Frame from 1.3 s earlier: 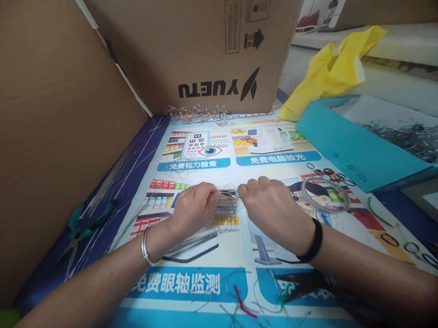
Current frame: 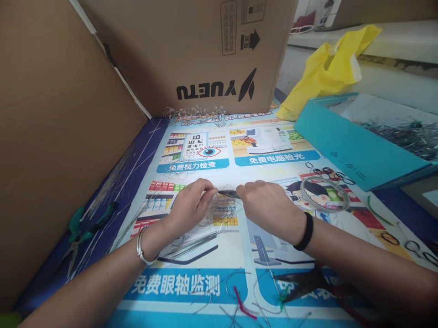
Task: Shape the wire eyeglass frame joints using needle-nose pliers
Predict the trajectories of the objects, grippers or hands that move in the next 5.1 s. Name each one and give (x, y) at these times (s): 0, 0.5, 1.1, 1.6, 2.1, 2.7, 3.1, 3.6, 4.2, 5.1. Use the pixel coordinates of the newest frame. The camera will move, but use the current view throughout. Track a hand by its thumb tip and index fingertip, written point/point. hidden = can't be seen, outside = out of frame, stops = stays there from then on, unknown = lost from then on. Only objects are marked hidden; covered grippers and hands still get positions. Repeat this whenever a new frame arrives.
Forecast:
left hand: (213, 191)/(215, 191) (212, 194)/(217, 191) (208, 195)/(214, 193) (209, 195)/(213, 196) (209, 195)/(213, 197) (214, 195)/(215, 196) (219, 204)/(220, 202) (215, 194)/(214, 197) (213, 191)/(213, 195) (212, 189)/(210, 195)

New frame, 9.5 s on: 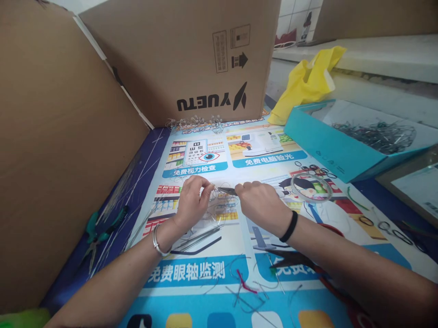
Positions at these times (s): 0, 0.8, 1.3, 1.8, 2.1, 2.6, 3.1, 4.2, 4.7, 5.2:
left hand: (211, 185)/(210, 190) (213, 186)/(212, 191) (214, 188)/(215, 192) (214, 189)/(216, 186) (214, 191)/(216, 189) (210, 194)/(215, 192) (208, 195)/(214, 192) (212, 193)/(217, 194) (213, 191)/(217, 193) (210, 187)/(213, 189)

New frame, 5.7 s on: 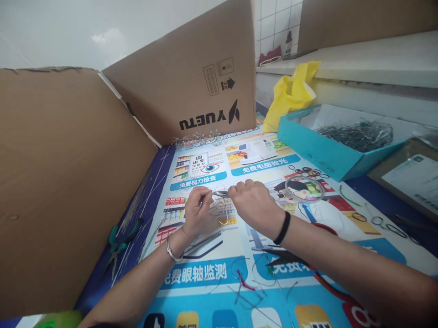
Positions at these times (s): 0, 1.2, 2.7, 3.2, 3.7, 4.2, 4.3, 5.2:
right hand: (240, 196)/(237, 197) (237, 195)/(235, 196) (231, 198)/(228, 198) stops

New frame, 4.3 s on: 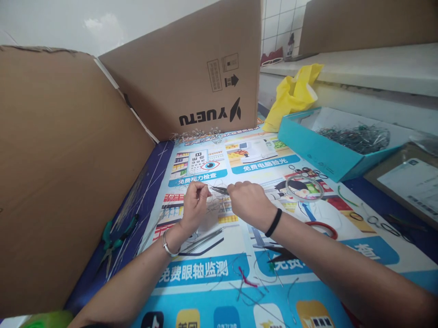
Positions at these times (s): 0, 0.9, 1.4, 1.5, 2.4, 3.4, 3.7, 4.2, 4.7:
dark needle-nose pliers: (223, 190) (222, 191) (220, 189) (220, 189) (224, 192) (222, 193) (224, 194) (234, 186) (236, 185)
left hand: (206, 187)/(208, 189) (207, 190)/(209, 193) (208, 192)/(211, 194) (209, 193)/(211, 195) (211, 192)/(209, 194) (208, 192)/(209, 193) (210, 191)/(210, 193) (212, 190)/(211, 189) (214, 191)/(215, 189)
right hand: (238, 196)/(234, 195) (235, 197)/(232, 196) (233, 196)/(231, 194) (233, 194)/(231, 194) (235, 198)/(232, 198) (234, 201)/(231, 199) (235, 201)/(232, 201) (233, 193)/(240, 190) (237, 189)/(242, 187)

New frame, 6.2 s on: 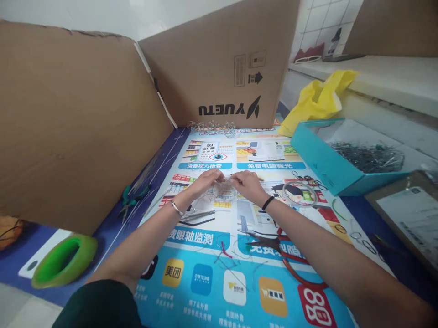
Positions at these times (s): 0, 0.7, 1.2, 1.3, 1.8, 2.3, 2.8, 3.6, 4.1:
thin silver wire frame: (224, 189) (220, 194) (218, 182) (218, 181) (217, 182) (219, 182) stops
left hand: (222, 172)/(225, 180) (213, 185)/(210, 189) (215, 174)/(213, 176) (215, 173)/(214, 175) (212, 169)/(212, 173) (215, 172)/(215, 174) (218, 174)/(219, 176) stops
right hand: (232, 180)/(231, 183) (229, 185)/(228, 185) (225, 175)/(224, 179) stops

